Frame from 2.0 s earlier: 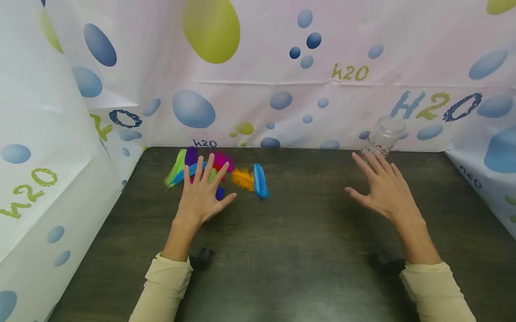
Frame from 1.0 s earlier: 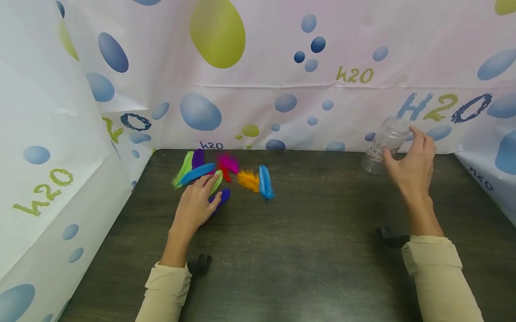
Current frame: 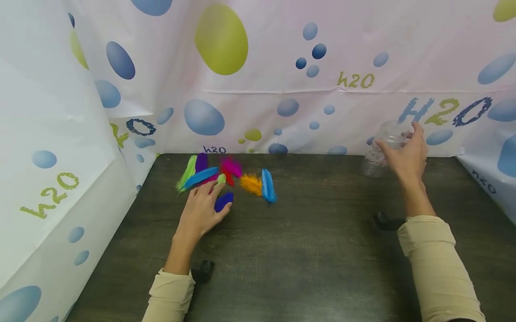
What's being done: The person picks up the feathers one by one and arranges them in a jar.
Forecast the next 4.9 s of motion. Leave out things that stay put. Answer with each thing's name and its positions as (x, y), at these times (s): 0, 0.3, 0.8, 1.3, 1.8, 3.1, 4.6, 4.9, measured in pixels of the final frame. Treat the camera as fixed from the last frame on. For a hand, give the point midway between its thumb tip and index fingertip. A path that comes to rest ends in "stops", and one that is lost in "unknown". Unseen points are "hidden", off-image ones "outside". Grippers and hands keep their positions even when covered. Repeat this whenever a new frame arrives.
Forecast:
clear plastic jar: (385, 149) (384, 153) (382, 158) (380, 160) (380, 165) (360, 177) (343, 180) (341, 181)
left hand: (227, 193) (229, 195) (230, 196) (230, 196) (232, 195) (231, 193) (236, 189) (236, 187)
right hand: (398, 129) (398, 132) (394, 140) (391, 145) (389, 150) (364, 165) (346, 168) (345, 168)

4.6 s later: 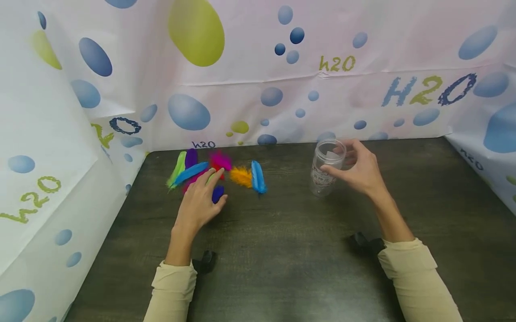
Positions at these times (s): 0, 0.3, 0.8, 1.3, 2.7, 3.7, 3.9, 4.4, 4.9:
clear plastic jar: (327, 167) (325, 168) (322, 169) (320, 171) (307, 178) (303, 183) (303, 183) (300, 186) (297, 189)
left hand: (224, 183) (223, 181) (225, 181) (225, 182) (225, 183) (210, 173) (207, 172) stops
right hand: (331, 155) (330, 156) (327, 157) (325, 160) (310, 169) (306, 173) (306, 174) (303, 176) (299, 180)

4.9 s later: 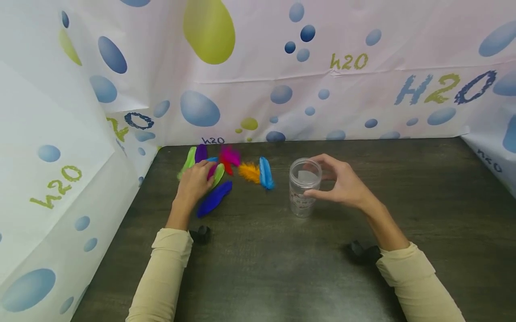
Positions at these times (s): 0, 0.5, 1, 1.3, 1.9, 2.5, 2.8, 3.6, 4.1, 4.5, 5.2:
lime green feather: (217, 177) (217, 177) (219, 175) (218, 180) (214, 185) (210, 180) (212, 169) (235, 157) (253, 145) (270, 144) (282, 144)
left hand: (213, 170) (216, 172) (220, 167) (220, 167) (220, 166) (212, 157) (209, 144) (223, 126) (236, 114) (252, 111) (270, 107)

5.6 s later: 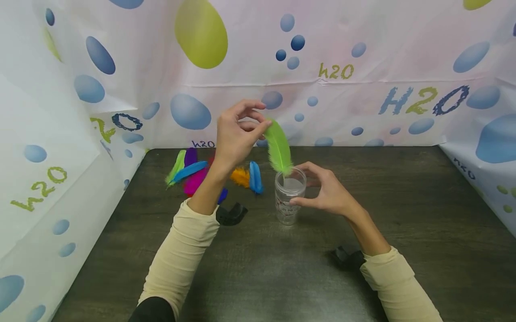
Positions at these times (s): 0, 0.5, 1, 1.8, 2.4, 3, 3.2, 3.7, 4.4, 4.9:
lime green feather: (279, 148) (288, 168) (291, 180) (292, 191) stops
left hand: (268, 115) (284, 136) (290, 150) (292, 155) (284, 152) (261, 147) (257, 148) (244, 152) (233, 162) (233, 162)

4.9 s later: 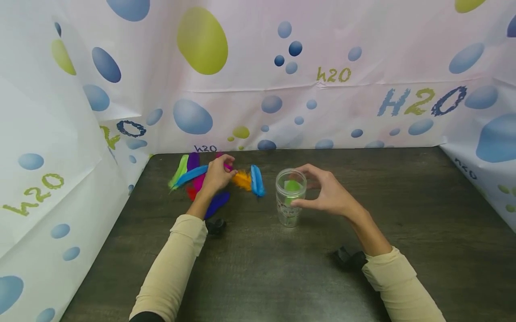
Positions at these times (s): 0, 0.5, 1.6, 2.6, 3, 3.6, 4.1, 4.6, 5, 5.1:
fluffy orange feather: (242, 181) (242, 179) (239, 171) (244, 175) (246, 172) (250, 170) (254, 169) (252, 165) (255, 161) (256, 160)
left hand: (234, 165) (234, 168) (230, 162) (239, 159) (241, 157) (243, 155) (245, 151) (246, 144) (250, 141) (251, 140)

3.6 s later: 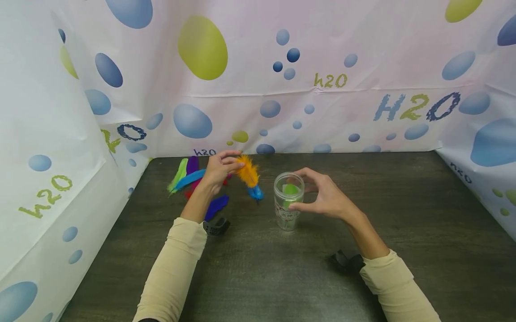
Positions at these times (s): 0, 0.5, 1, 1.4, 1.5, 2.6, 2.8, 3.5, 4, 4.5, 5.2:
fluffy orange feather: (248, 172) (252, 170) (251, 166) (254, 163) (256, 161) (274, 159) (281, 162) (289, 175) (288, 178) (285, 198) (285, 198)
left hand: (242, 158) (245, 154) (245, 147) (249, 144) (250, 143) (266, 135) (272, 138) (280, 151) (281, 158) (282, 163) (262, 162)

